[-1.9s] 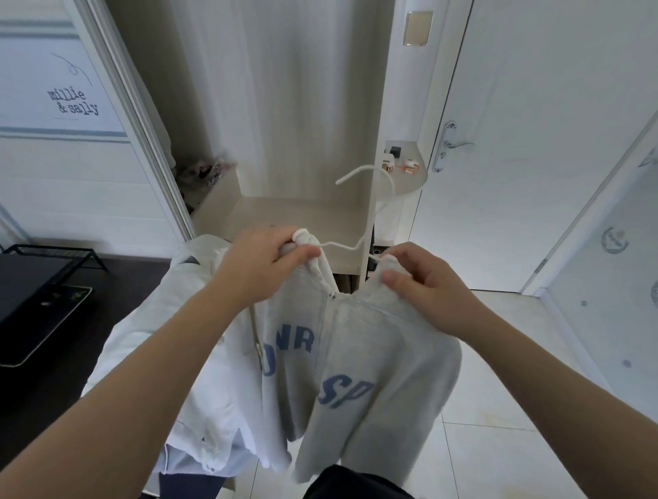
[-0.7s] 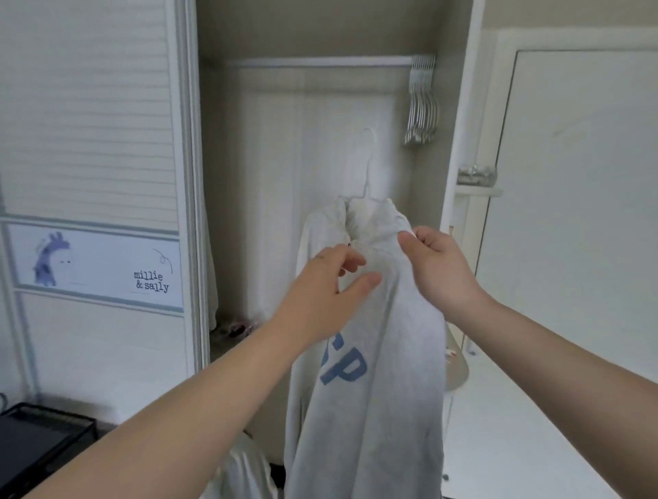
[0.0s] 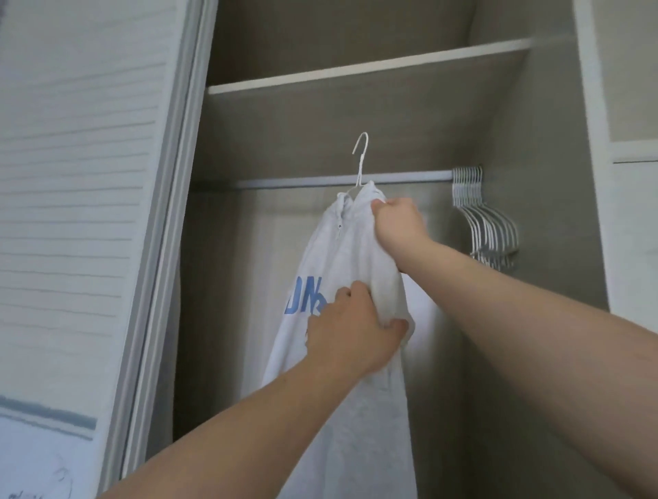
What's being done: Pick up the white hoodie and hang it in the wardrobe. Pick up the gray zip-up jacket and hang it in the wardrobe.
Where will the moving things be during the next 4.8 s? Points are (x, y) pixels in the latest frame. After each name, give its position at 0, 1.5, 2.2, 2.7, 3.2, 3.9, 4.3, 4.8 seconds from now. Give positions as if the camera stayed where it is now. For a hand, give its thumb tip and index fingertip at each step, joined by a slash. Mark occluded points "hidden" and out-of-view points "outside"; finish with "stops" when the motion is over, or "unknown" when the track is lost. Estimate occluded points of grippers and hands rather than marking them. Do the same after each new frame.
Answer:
white hoodie with blue lettering: (350, 355) (342, 347) (256, 336) (200, 328) (193, 322) (225, 345) hidden hidden
white wire hanger: (359, 182) (363, 202) (271, 214) (216, 216) (212, 218) (215, 213) hidden hidden
left hand: (402, 319)/(368, 308) (291, 321)/(298, 310) (227, 305)/(235, 299) (204, 296)/(204, 289) (179, 295)/(178, 291) (58, 326)/(69, 237) unknown
right hand: (379, 200)/(382, 216) (353, 248)/(357, 255) (278, 242)/(278, 250) (204, 239)/(208, 245) (194, 235)/(198, 236) (98, 243)/(114, 193) unknown

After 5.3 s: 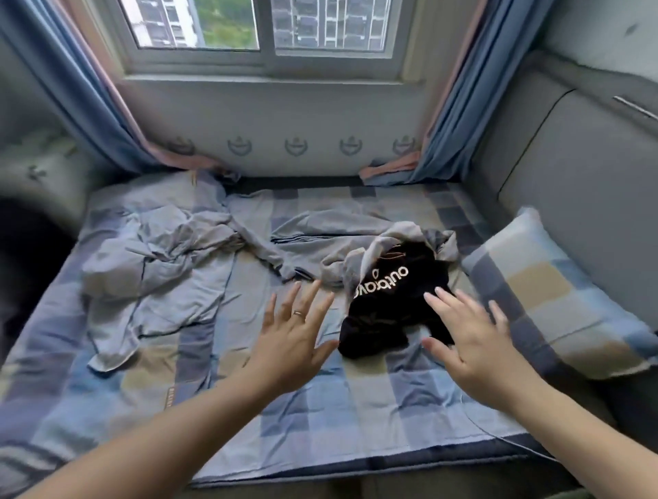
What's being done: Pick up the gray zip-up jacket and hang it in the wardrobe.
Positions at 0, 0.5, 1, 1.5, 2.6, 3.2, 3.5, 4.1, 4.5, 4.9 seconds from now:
gray zip-up jacket: (324, 237) (324, 237) (324, 237) (320, 247) (280, 322) (306, 318) (307, 311) (285, 332) (284, 312) (243, 325)
left hand: (335, 338)/(328, 291) (292, 300)/(283, 278) (304, 292)/(303, 273) (301, 275)/(300, 275) (274, 403)/(268, 407) (310, 304)/(307, 291) (309, 295)/(304, 292) (302, 340)/(298, 333) (289, 340)/(276, 312) (274, 307)/(258, 293)
right hand: (427, 332)/(425, 292) (345, 288)/(347, 270) (314, 284)/(314, 268) (320, 280)/(320, 273) (285, 395)/(287, 391) (318, 295)/(328, 277) (321, 277)/(334, 268) (315, 301)/(316, 297) (313, 314)/(313, 309) (283, 288)/(286, 287)

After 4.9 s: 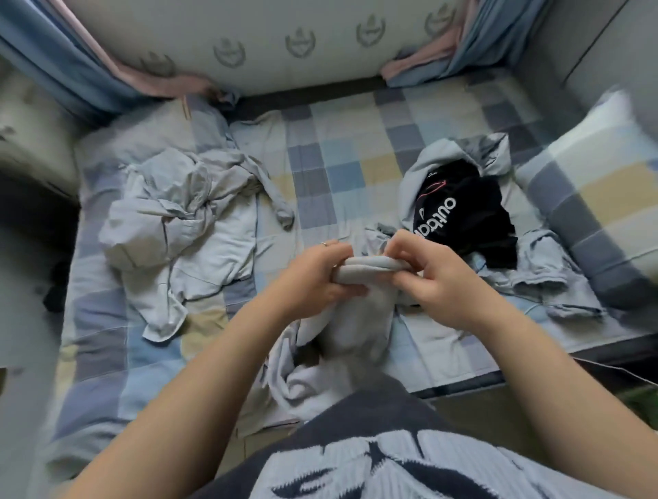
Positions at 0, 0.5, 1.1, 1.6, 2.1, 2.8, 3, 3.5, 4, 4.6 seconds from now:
gray zip-up jacket: (344, 329) (248, 301) (192, 189) (256, 239) (309, 233) (214, 257) (230, 271) (266, 300) (274, 271) (224, 341)
left hand: (366, 290)/(344, 276) (205, 151)/(185, 142) outside (120, 38)/(116, 40) (219, 137)/(235, 147) (120, 74)/(148, 66) (113, 75)/(139, 70) (274, 234)/(268, 189) (267, 266)/(264, 272) (200, 217)/(220, 227)
right hand: (388, 275)/(394, 273) (283, 220)/(278, 182) (340, 110)/(370, 118) outside outside (221, 281)/(249, 245) (274, 247)/(272, 254) (304, 122)/(288, 153) (329, 51)/(293, 61) (206, 376)/(264, 304)

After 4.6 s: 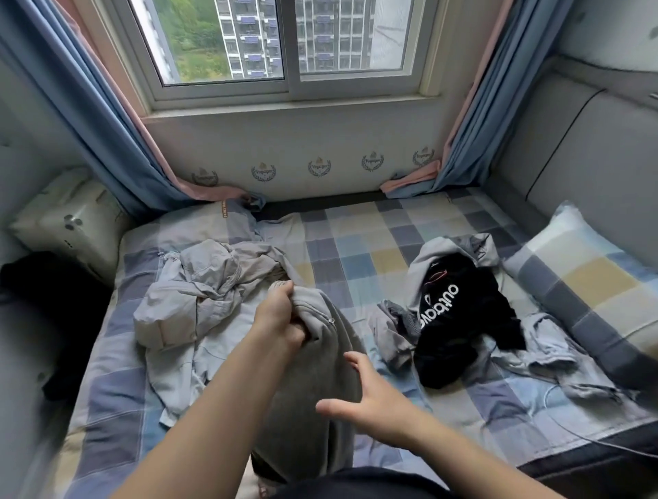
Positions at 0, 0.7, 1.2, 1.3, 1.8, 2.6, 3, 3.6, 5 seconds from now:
gray zip-up jacket: (314, 386) (348, 327) (377, 366) (370, 369) (346, 387) (342, 393) (352, 369) (362, 396) (353, 404)
left hand: (294, 282)/(311, 290) (313, 297)/(290, 306) (342, 289)/(347, 292) (333, 294)/(341, 296) (315, 313)/(330, 315) (328, 363)/(331, 360) (302, 298)/(284, 325) (306, 316)/(318, 320) (324, 354)/(306, 333)
right hand: (315, 407)/(341, 356) (391, 256)/(380, 259) (375, 258)/(375, 240) (386, 286)/(394, 259) (382, 304)/(382, 348) (386, 305)/(386, 308) (373, 288)/(368, 288) (400, 328)/(405, 324) (400, 324)/(383, 335)

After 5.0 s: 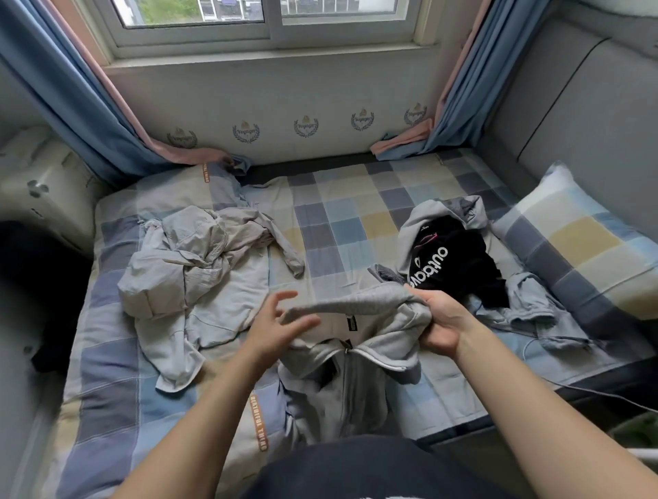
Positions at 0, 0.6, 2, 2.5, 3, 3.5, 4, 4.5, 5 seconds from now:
gray zip-up jacket: (350, 365) (440, 410) hidden hidden hidden hidden hidden hidden hidden
left hand: (320, 318)/(301, 298) (463, 316)/(463, 341) unknown
right hand: (396, 286)/(379, 298) (560, 410)/(544, 395) unknown

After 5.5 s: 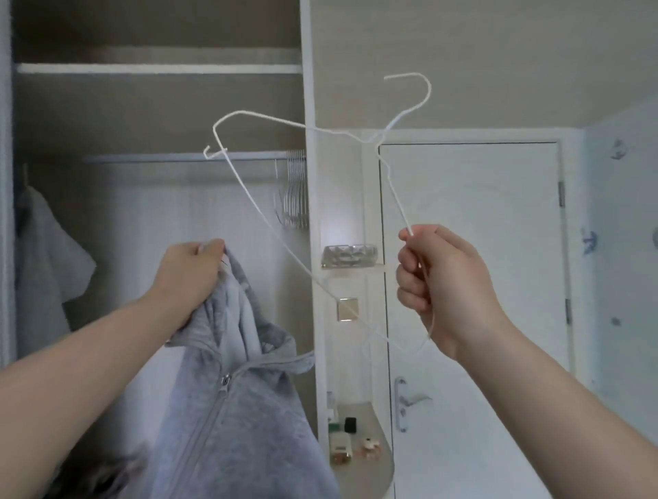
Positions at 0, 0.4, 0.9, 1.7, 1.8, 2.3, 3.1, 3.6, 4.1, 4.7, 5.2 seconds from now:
gray zip-up jacket: (236, 412) outside outside hidden hidden hidden hidden hidden hidden hidden hidden
white wire hanger: (374, 144) (565, 433) outside outside outside outside outside outside outside outside outside
left hand: (217, 240)/(216, 267) (288, 350)/(274, 374) outside outside outside outside outside outside outside outside outside
right hand: (402, 244)/(405, 244) (512, 411)/(491, 428) outside outside outside outside unknown

